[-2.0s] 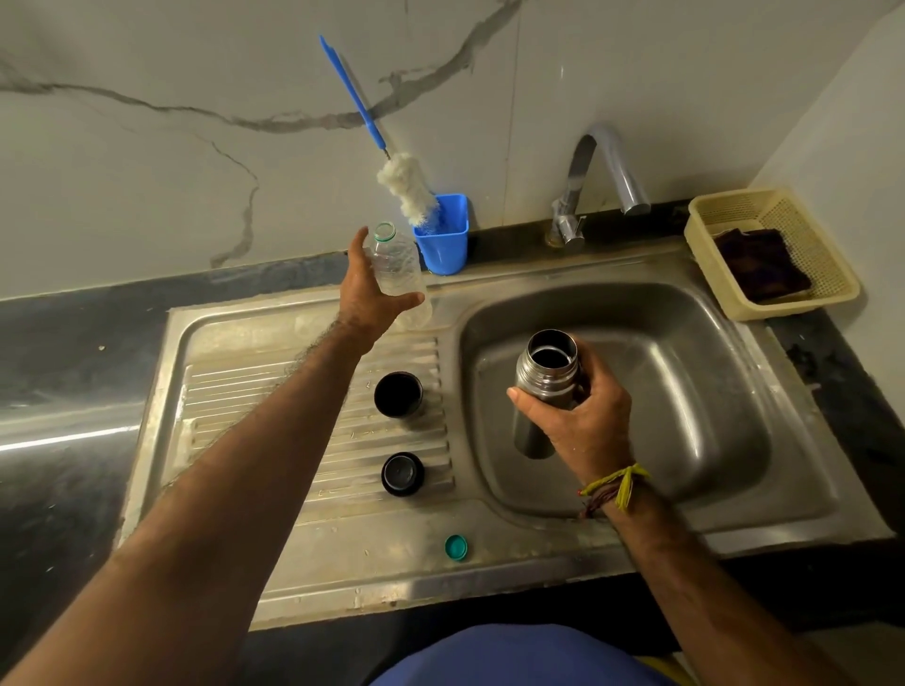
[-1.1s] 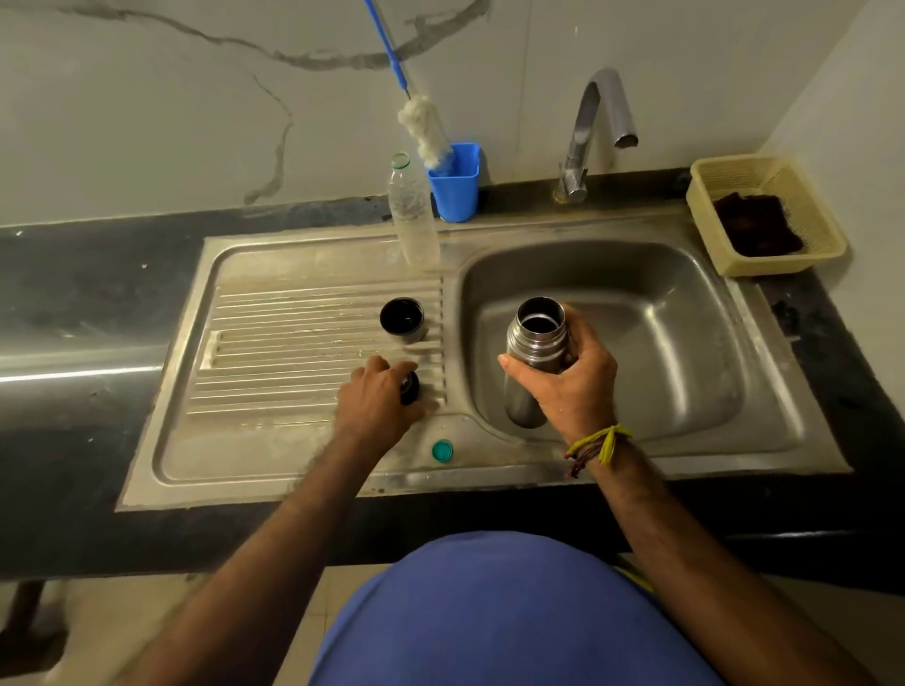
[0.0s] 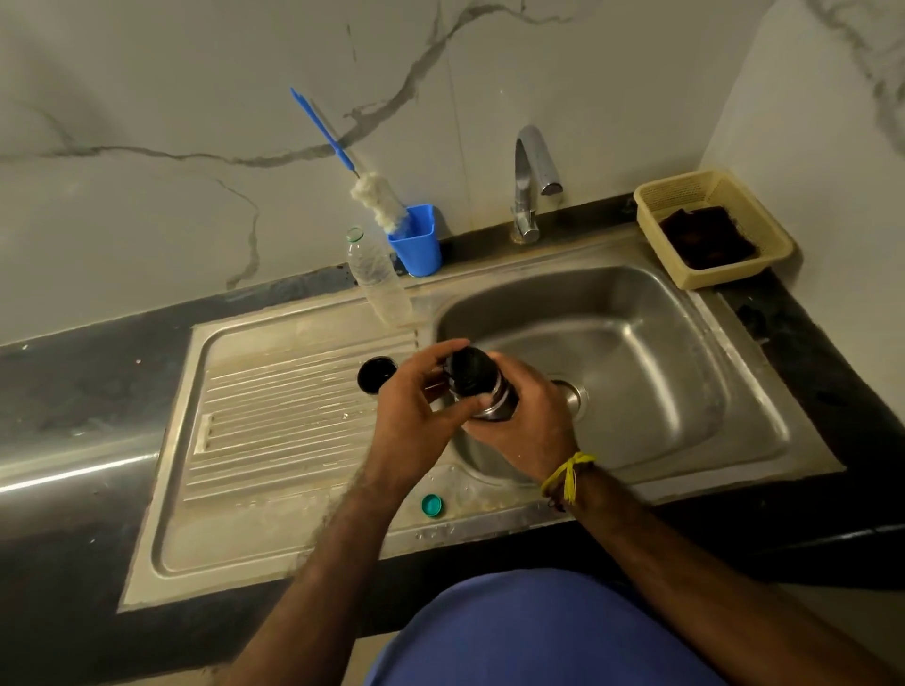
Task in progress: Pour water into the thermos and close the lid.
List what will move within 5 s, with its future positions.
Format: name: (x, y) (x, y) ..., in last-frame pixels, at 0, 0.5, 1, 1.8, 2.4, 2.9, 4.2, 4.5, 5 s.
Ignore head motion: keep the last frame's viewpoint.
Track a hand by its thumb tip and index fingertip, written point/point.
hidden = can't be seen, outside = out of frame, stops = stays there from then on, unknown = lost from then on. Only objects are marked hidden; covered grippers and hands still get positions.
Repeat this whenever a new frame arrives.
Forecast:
steel thermos flask: (492, 399) (493, 405) (497, 408) (492, 422) (493, 433) (506, 412) (491, 409) (489, 406) (501, 404)
black thermos stopper: (471, 371) (469, 378) (469, 387) (452, 402) (453, 422) (497, 372) (466, 381) hidden hidden
steel thermos cup lid: (376, 376) (376, 376) (376, 376) (376, 376) (376, 376) (376, 376) (400, 369) (465, 389) (478, 380)
left hand: (488, 404)/(467, 347) (484, 413)/(466, 323) (497, 427)/(450, 303) (485, 422)/(439, 313) (474, 439)/(469, 323) (424, 418)/(365, 345) (436, 407)/(410, 342) (481, 429)/(475, 360) (498, 405)/(483, 354)
right hand: (460, 415)/(475, 359) (457, 422)/(469, 360) (468, 427)/(476, 363) (456, 435)/(466, 370) (457, 453)/(464, 386) (478, 420)/(494, 359) (460, 423)/(476, 356) (455, 428)/(498, 321) (467, 423)/(527, 312)

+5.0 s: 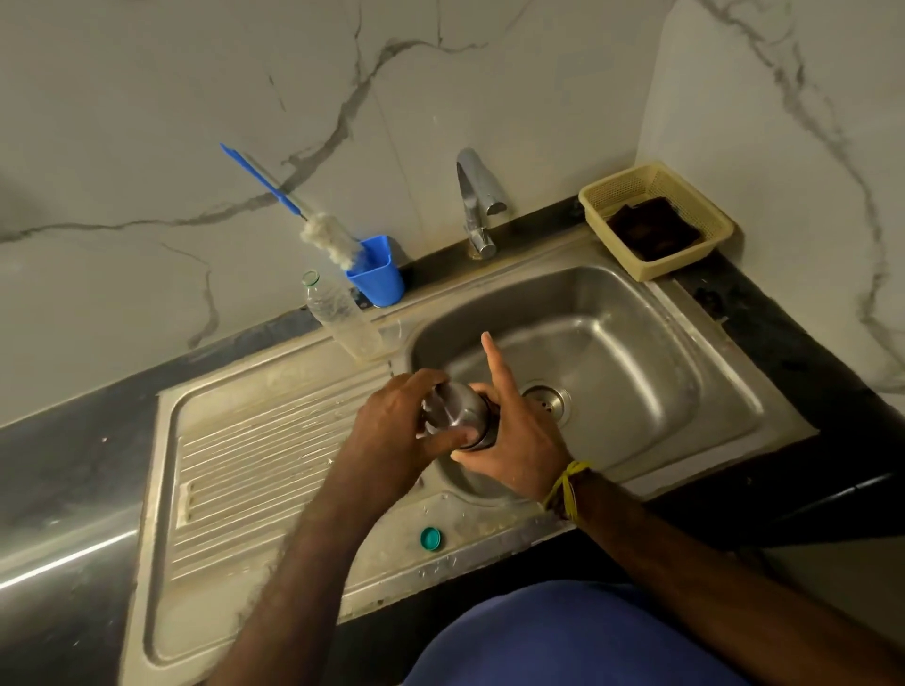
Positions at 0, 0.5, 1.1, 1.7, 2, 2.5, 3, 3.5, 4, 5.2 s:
steel thermos flask: (481, 429) (488, 434) (482, 444) (482, 437) (484, 446) (485, 451) (494, 441) (447, 415) (351, 394) (283, 387)
steel thermos cup lid: (452, 410) (457, 424) (457, 428) (452, 426) (456, 436) (463, 439) (479, 410) (427, 380) (323, 361) (233, 353)
left hand: (476, 432)/(454, 382) (485, 454)/(480, 374) (480, 442)/(444, 402) (490, 452)/(442, 382) (469, 458)/(467, 402) (486, 460)/(456, 400) (369, 483)/(304, 456) (367, 502)/(292, 478) stops
right hand: (450, 453)/(490, 333) (452, 466)/(483, 345) (448, 469)/(478, 347) (454, 466)/(481, 348) (455, 466)/(477, 349) (455, 477)/(466, 358) (462, 460)/(486, 361) (405, 438)/(424, 356) (304, 417)/(320, 332) (352, 468)/(358, 430)

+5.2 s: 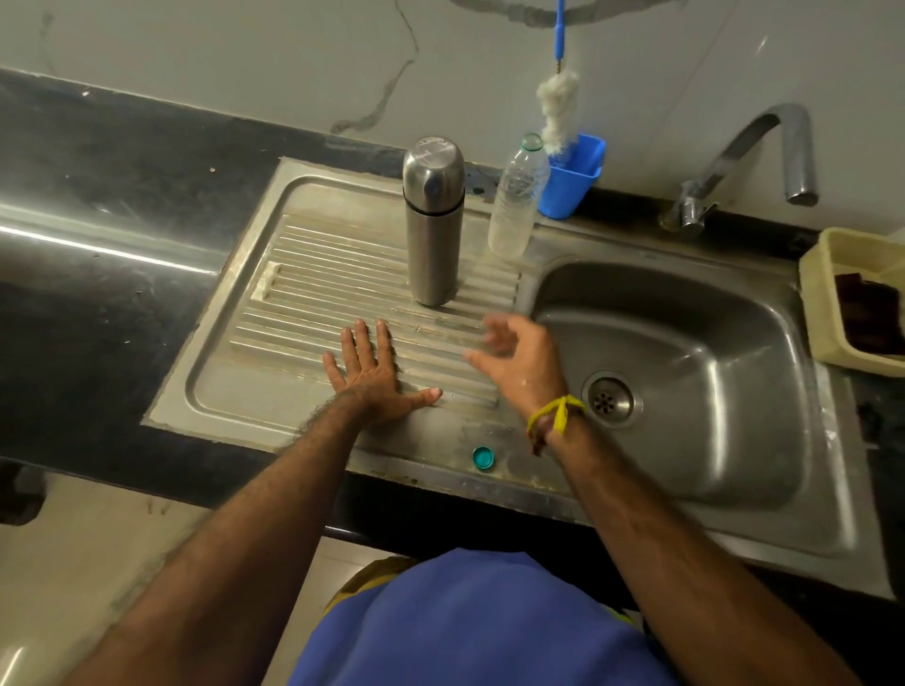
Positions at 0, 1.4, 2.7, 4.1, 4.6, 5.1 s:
clear plastic bottle: (518, 198) (518, 184) (588, 384) (582, 267) (522, 207) (517, 203)
teal bottle cap: (484, 458) (609, 314) hidden (623, 230) (544, 157) (533, 144)
left hand: (442, 392)/(379, 322) (558, 199)/(505, 169) (629, 418)/(611, 370) (513, 386)/(439, 320) (509, 402)/(437, 318) (511, 401)/(437, 317)
right hand: (461, 357)/(482, 326) (605, 321)/(606, 305) (644, 335)/(646, 320) (604, 240)/(621, 216) (531, 163)/(540, 142) (519, 156)/(530, 123)

